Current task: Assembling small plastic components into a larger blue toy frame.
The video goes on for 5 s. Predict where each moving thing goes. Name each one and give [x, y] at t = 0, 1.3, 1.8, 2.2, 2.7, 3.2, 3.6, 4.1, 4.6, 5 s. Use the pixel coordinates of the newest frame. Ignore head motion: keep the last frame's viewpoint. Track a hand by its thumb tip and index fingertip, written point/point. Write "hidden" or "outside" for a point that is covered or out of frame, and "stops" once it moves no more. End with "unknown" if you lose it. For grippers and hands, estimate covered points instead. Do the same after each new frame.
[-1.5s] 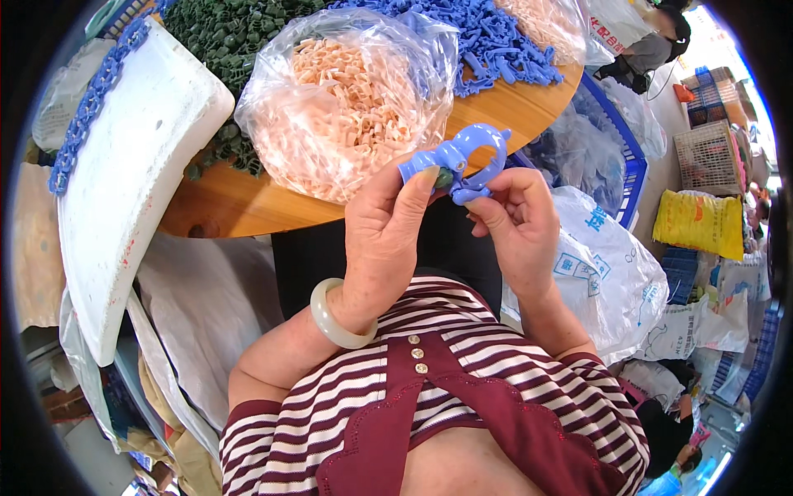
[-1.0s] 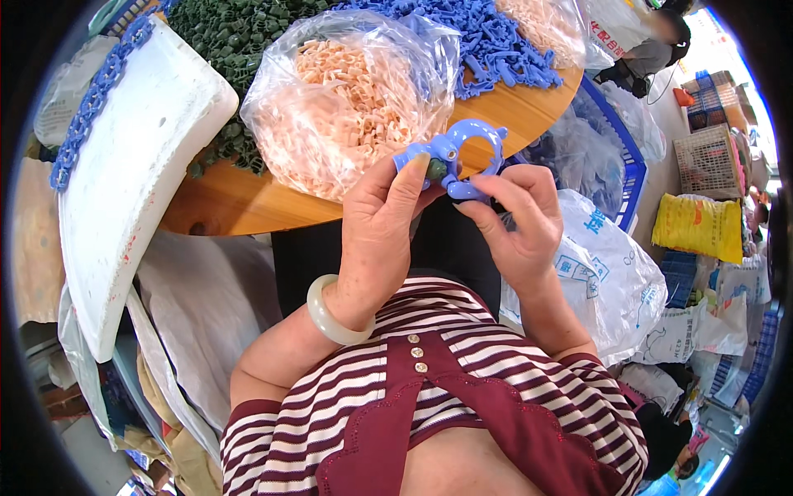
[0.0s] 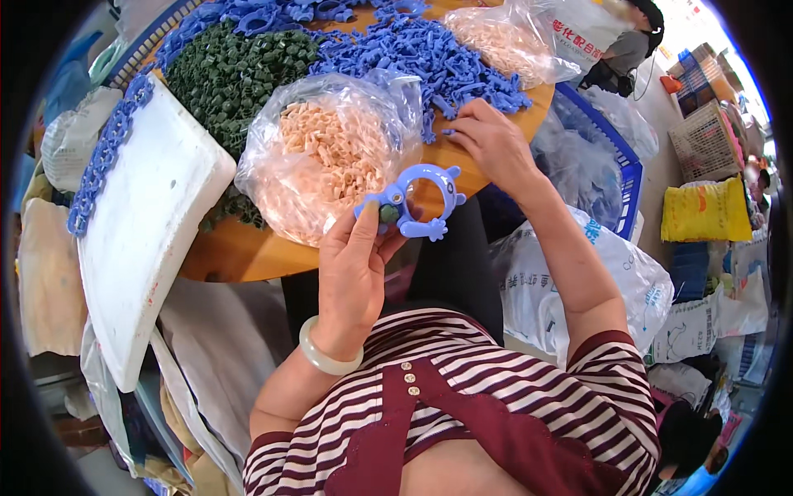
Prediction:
small blue toy arm: [424, 229] [438, 240] [439, 240] [440, 240] [438, 242] [439, 243] [441, 247] [442, 246] [443, 242] [437, 234]
small blue toy arm: [449, 131] [443, 209] [440, 210] [438, 211] [439, 210] [444, 209] [448, 209] [446, 211] [439, 207] [421, 194]
spare small blue plastic piece: hidden hidden hidden hidden [487, 194] hidden hidden hidden [487, 212] hidden
left hand: [365, 206]/[390, 200] [383, 210]/[409, 207] [385, 213]/[408, 206] [389, 214]/[412, 209] [393, 220]/[411, 207] [402, 223]/[413, 211] [407, 227]/[413, 220] [400, 214]/[419, 214] [402, 214]/[416, 219] [387, 200]/[408, 203]
right hand: [458, 136]/[455, 124] [457, 208]/[453, 190] [453, 212]/[450, 190] [451, 213]/[449, 191] [452, 207]/[452, 184] [444, 217]/[440, 183] [446, 215]/[429, 169] [446, 218]/[440, 190] [444, 216]/[445, 199] [431, 194]/[426, 182]

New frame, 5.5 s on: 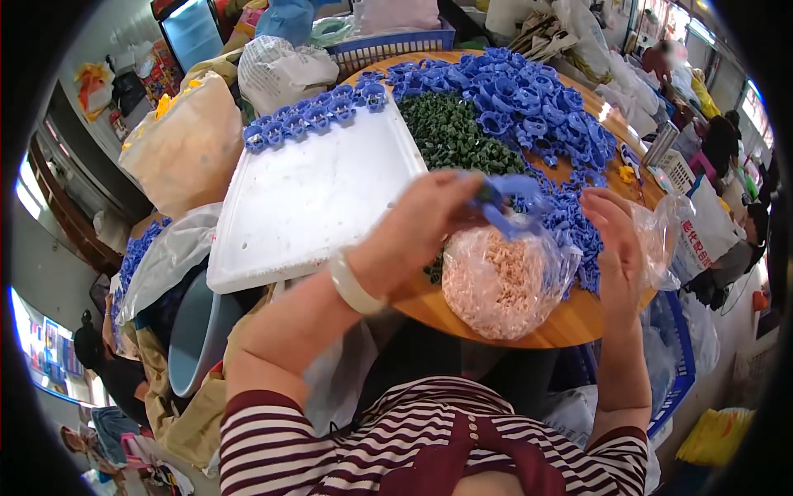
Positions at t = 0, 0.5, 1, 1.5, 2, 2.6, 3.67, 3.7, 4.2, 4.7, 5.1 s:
blue toy frame with green belly: [511, 198] [350, 101] [369, 101] [371, 106] hidden hidden hidden hidden hidden hidden hidden
blue ring-shaped toy frame: hidden hidden hidden hidden [597, 178] [585, 170] [430, 211] [437, 213] [509, 245] [532, 274] [545, 292]
dark green plastic insert: hidden hidden hidden hidden hidden hidden [502, 178] [504, 179] [535, 239] [554, 271] [563, 283]
left hand: [477, 174]/[493, 191] [347, 99]/[346, 102] [370, 119]/[370, 111] [365, 125]/[363, 112] [429, 128]/[429, 118] [506, 163]/[506, 171] [404, 177]/[443, 192] [411, 180]/[449, 195] [485, 211]/[520, 231] [504, 237]/[539, 255] [519, 255]/[550, 275]
right hand: [595, 254]/[593, 206] [593, 257]/[590, 250] [582, 254]/[579, 248] [587, 250]/[585, 243] [585, 213]/[583, 205] [586, 186]/[588, 179] [504, 173]/[498, 171] [508, 174]/[501, 173] [536, 253]/[539, 228] [558, 281]/[561, 261] [564, 295]/[570, 287]

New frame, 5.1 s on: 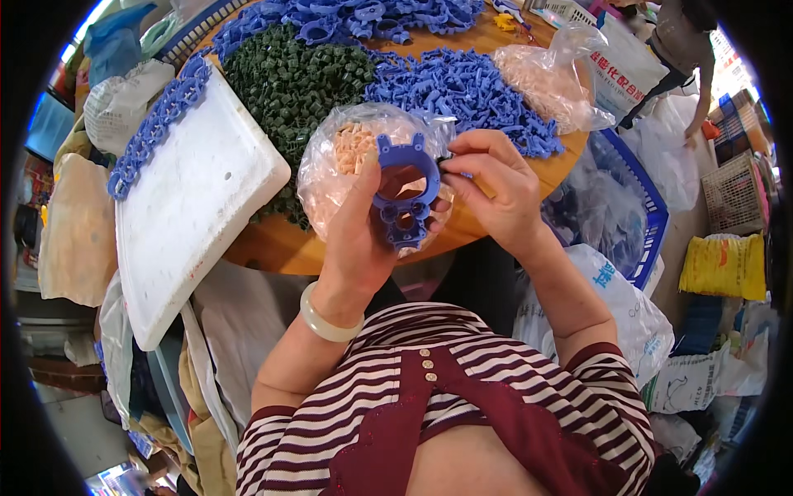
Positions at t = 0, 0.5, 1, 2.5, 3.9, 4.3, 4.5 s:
blue ring-shaped toy frame: [405, 190] [407, 185] [401, 185] [411, 198] [324, 198] [339, 194] [360, 197]
dark green plastic insert: [444, 164] [417, 215] [411, 218] [416, 228] [334, 220] [350, 218] [370, 221]
small peach plastic peg: hidden hidden hidden hidden [391, 185] [408, 174] [404, 181]
left hand: [359, 157]/[419, 161] [356, 157]/[422, 155] [357, 161]/[414, 159] [366, 166]/[418, 172] [284, 182]/[330, 172] [299, 175]/[347, 163] [319, 174]/[368, 164]
right hand: [452, 177]/[453, 165] [429, 229]/[432, 218] [432, 236]/[423, 221] [433, 252]/[422, 229] [403, 186]/[393, 176] [416, 168]/[405, 165] [418, 181]/[408, 171]

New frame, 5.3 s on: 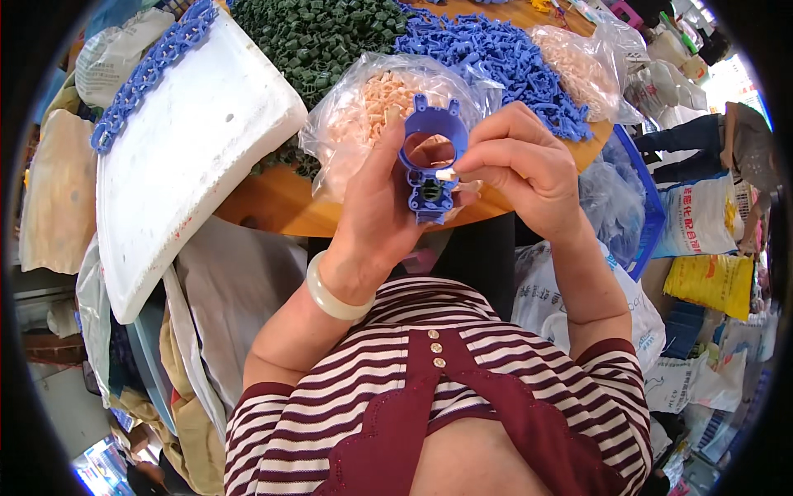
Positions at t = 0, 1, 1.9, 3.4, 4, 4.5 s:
blue ring-shaped toy frame: [432, 159] [448, 219] [444, 187] stops
dark green plastic insert: [430, 191] [446, 225] hidden [443, 219] hidden hidden
small peach plastic peg: [445, 175] hidden [432, 198] [441, 203] [440, 208] hidden
left hand: [385, 118]/[438, 130] [424, 148]/[475, 163] [417, 136]/[460, 150] [416, 137]/[467, 156] [416, 139]/[463, 163] [416, 134]/[459, 156]
right hand: [472, 168]/[466, 164] [464, 211]/[444, 197] [446, 201]/[449, 195] [456, 210]/[458, 194] [459, 215]/[455, 197] [457, 212]/[452, 199]

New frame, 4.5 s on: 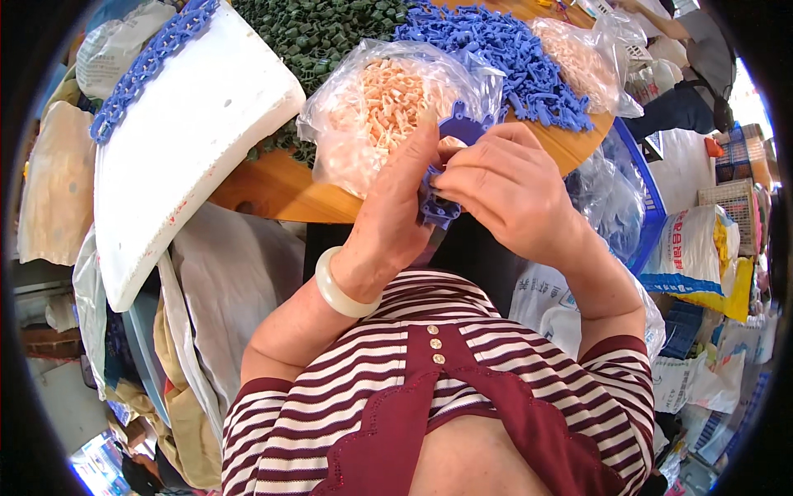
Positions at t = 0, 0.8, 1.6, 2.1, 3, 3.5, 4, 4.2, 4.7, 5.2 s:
blue ring-shaped toy frame: [446, 165] [442, 165] [442, 152] [462, 136] [482, 134] [473, 132] [482, 143] [495, 151] stops
dark green plastic insert: hidden hidden hidden [460, 167] [473, 160] [464, 161] [473, 169] [484, 177] stops
small peach plastic peg: hidden hidden [429, 170] [449, 151] [463, 147] [453, 145] [462, 156] [475, 163] [479, 169] [478, 169]
small peach plastic peg: hidden hidden hidden hidden hidden [534, 151] [535, 162] [531, 168] [521, 173] [518, 177]
left hand: [414, 115]/[457, 139] [414, 122]/[455, 140] [396, 101]/[454, 124] [418, 90]/[477, 100] [444, 92]/[482, 110] [433, 90]/[479, 108] [444, 99]/[487, 120] [461, 108]/[502, 132] stops
right hand: [455, 194]/[449, 180] [456, 197]/[445, 180] [454, 178]/[452, 164] [495, 136]/[497, 121] [596, 69]/[598, 68] [551, 153]/[548, 143] [546, 175]/[549, 168] [546, 181]/[548, 174] [535, 187]/[539, 179] [535, 187]/[538, 179]

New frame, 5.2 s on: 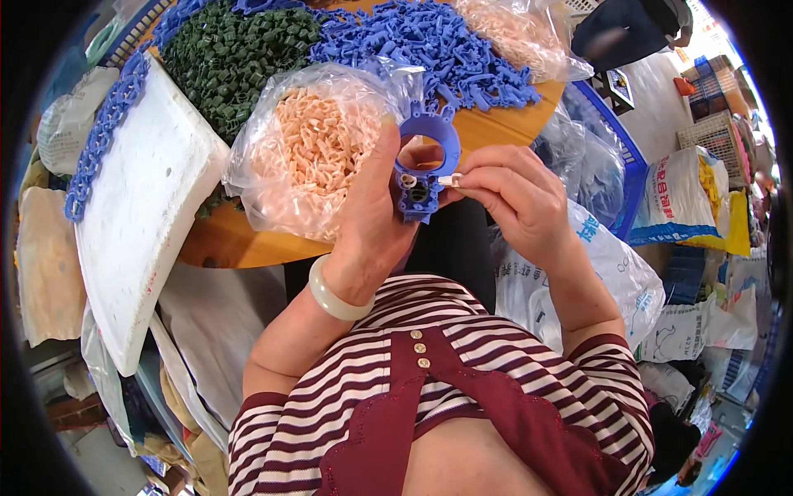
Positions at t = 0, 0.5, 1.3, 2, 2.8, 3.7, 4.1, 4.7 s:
blue ring-shaped toy frame: [425, 162] [425, 163] [425, 165] [421, 164] [424, 165] [429, 166] [424, 168] [428, 186]
dark green plastic insert: [419, 193] [420, 195] [419, 198] [414, 199] [417, 201] [424, 202] [419, 198] [425, 216]
small peach plastic peg: [408, 181] [409, 183] [410, 186] [406, 186] [408, 188] [413, 187] [406, 185] [416, 200]
small peach plastic peg: [450, 181] [436, 185] [433, 185] [427, 189] [433, 187] [438, 186] [436, 188] hidden
left hand: [378, 127]/[425, 133] [380, 128]/[425, 136] [384, 133]/[428, 142] [380, 134]/[425, 138] [380, 134]/[430, 139] [384, 133]/[434, 139] [376, 130]/[428, 138] [396, 137]/[448, 153]
right hand: [472, 186]/[471, 179] [456, 194]/[452, 180] [451, 195]/[447, 183] [440, 195]/[436, 180] [444, 198]/[447, 178] [448, 193]/[448, 173] [468, 183]/[464, 164] [458, 216]/[451, 205]

